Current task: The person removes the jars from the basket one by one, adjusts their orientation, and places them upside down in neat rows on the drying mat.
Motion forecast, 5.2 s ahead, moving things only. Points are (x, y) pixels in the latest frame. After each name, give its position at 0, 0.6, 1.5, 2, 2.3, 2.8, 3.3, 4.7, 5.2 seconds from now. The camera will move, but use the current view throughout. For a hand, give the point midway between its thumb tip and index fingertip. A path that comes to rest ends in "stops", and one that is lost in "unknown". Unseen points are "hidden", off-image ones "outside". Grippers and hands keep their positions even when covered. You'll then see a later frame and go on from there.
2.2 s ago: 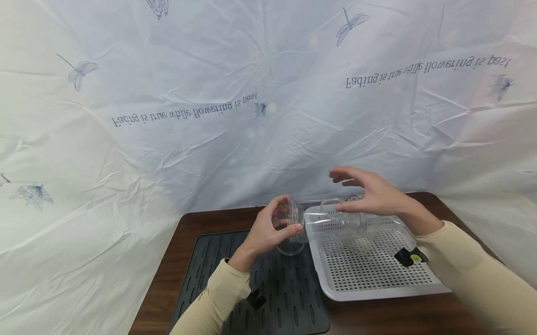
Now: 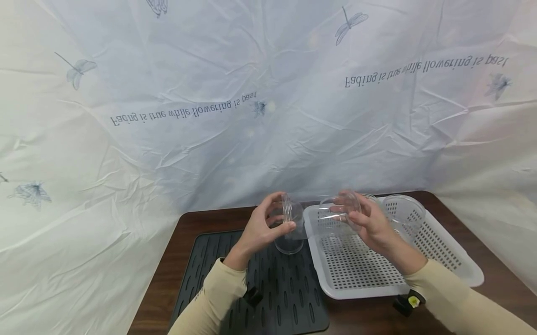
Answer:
wide clear plastic jar: (321, 215) (319, 216) (316, 217) (314, 219) (311, 223) (305, 230) (299, 234) (291, 248) (289, 253)
left hand: (293, 208) (290, 209) (267, 224) (263, 235) (262, 241) (259, 253) (258, 262) unknown
right hand: (343, 203) (342, 203) (341, 201) (340, 199) (336, 202) (326, 206) (317, 209) (292, 230) (287, 239)

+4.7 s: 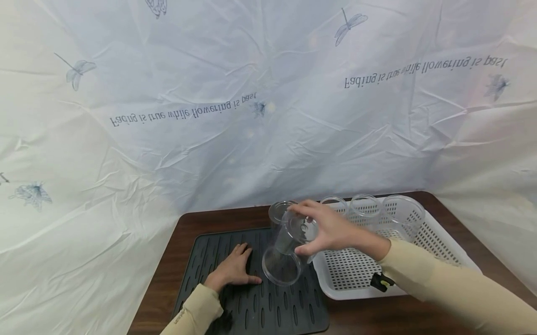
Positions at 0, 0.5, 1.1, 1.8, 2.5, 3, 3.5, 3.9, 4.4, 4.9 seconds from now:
wide clear plastic jar: (290, 248) (288, 254) (288, 260) (290, 259) (290, 261) (290, 262) (291, 263) (290, 263) (289, 268) (289, 268)
right hand: (292, 230) (287, 239) (282, 247) (282, 250) (281, 252) (280, 254) (279, 254) (279, 254) (280, 249) (296, 227)

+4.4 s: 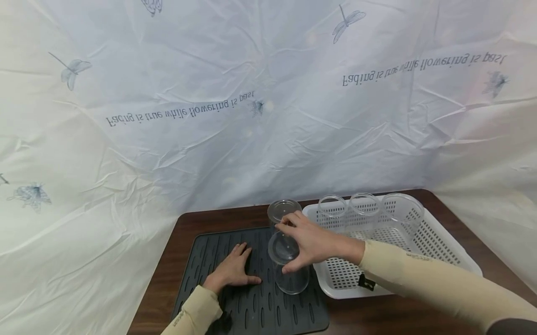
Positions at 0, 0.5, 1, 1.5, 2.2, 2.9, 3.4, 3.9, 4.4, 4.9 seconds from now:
tall clear plastic jar: (361, 220) (361, 220) (361, 220) (361, 220) (361, 220) (361, 220) (361, 220) (361, 220) (360, 231) (362, 233)
right hand: (279, 249) (294, 226) (320, 205) (337, 200) (362, 198) (365, 205) (362, 213) (359, 221) stops

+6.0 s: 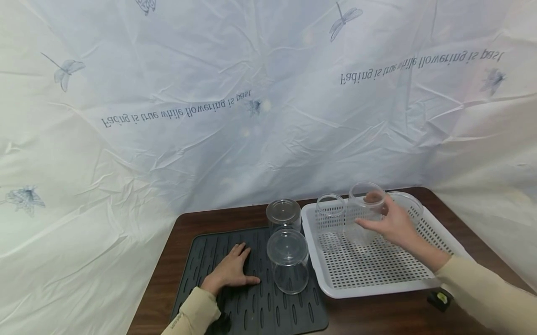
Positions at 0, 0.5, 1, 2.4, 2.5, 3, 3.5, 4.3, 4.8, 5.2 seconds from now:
tall clear plastic jar: (364, 215) (368, 210) (365, 207) (328, 198) (326, 199) (310, 207) (299, 212) stops
left hand: (256, 266) (255, 267) (255, 264) (265, 204) (267, 204) (271, 203) (278, 206) (284, 212) stops
right hand: (364, 211) (367, 204) (365, 202) (326, 200) (322, 201) (310, 207) (299, 215) (293, 221) (289, 220) (290, 218)

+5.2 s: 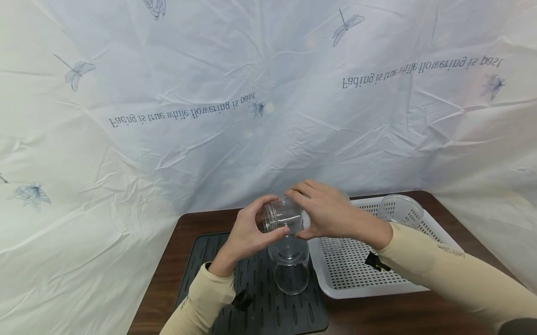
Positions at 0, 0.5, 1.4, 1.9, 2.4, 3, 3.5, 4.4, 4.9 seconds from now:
tall clear plastic jar: (298, 212) (297, 209) (299, 205) (298, 206) (299, 205) (308, 203) (312, 222) (312, 256) (305, 273)
left hand: (286, 214) (281, 212) (274, 211) (273, 211) (274, 213) (267, 221) (256, 232) (251, 255) (252, 262)
right hand: (292, 217) (302, 208) (335, 183) (333, 191) (334, 195) (345, 183) (348, 190) (324, 226) (308, 248)

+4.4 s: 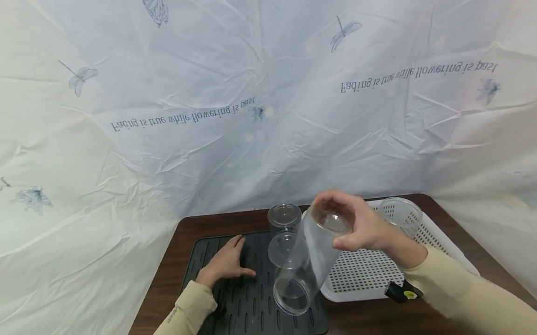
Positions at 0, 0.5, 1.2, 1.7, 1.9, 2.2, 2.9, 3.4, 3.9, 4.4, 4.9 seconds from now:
tall clear plastic jar: (311, 257) (304, 273) (296, 280) (293, 285) (294, 285) (295, 288) (297, 292) stops
left hand: (251, 258) (251, 265) stops
right hand: (323, 227) (307, 249) (292, 267) (287, 275) (287, 277) (288, 280) (291, 286) (292, 286) (295, 288) (297, 276) (313, 238)

